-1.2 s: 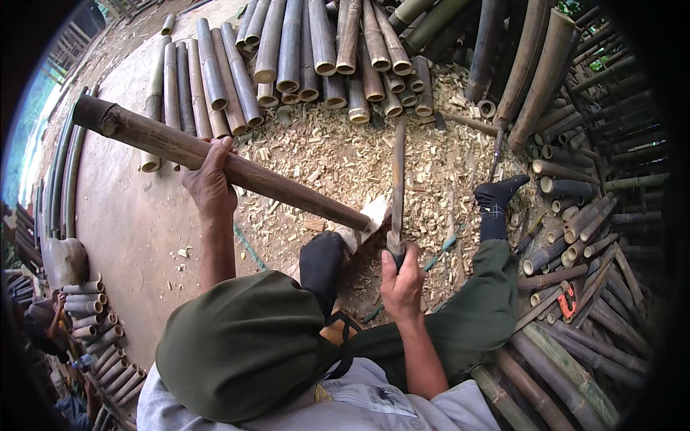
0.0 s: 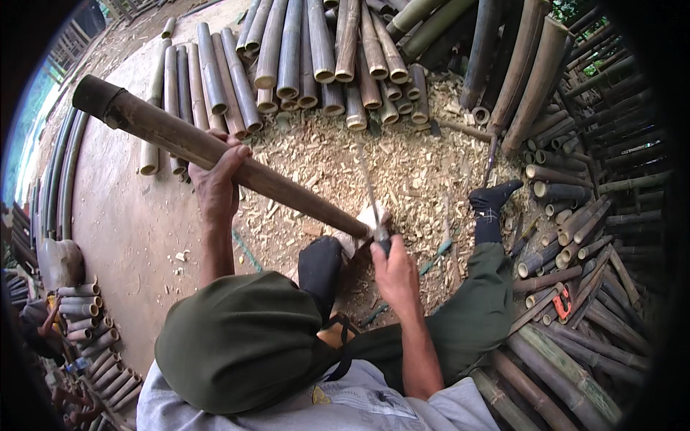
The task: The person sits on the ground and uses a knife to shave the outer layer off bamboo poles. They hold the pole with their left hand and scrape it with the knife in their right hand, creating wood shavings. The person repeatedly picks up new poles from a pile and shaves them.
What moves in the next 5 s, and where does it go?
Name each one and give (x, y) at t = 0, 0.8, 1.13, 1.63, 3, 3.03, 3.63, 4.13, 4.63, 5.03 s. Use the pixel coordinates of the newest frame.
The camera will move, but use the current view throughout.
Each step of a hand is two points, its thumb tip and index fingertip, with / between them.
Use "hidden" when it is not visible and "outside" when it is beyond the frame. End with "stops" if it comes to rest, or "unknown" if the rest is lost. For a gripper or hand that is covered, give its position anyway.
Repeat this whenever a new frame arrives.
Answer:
long knife with black handle: (373, 203) (381, 230) (405, 192) (415, 207) (406, 225) (387, 241) (382, 242) (376, 232) (372, 242) (376, 252)
left hand: (241, 149)/(224, 134) (244, 151)/(228, 132) (234, 146)/(215, 145) (239, 145)/(222, 139) (258, 154)/(239, 134) (261, 155)/(243, 134) (242, 148)/(225, 135) (244, 155)/(229, 136) (248, 173)/(237, 144) (256, 170)/(244, 140)
right hand: (376, 249)/(388, 249) (379, 260)/(388, 265) (390, 253)/(398, 248) (386, 252)/(394, 244) (380, 259)/(389, 260) (378, 261)/(387, 262) (378, 260)/(390, 261) (375, 267)/(385, 269) (372, 265)/(382, 271) (373, 271)/(385, 272)

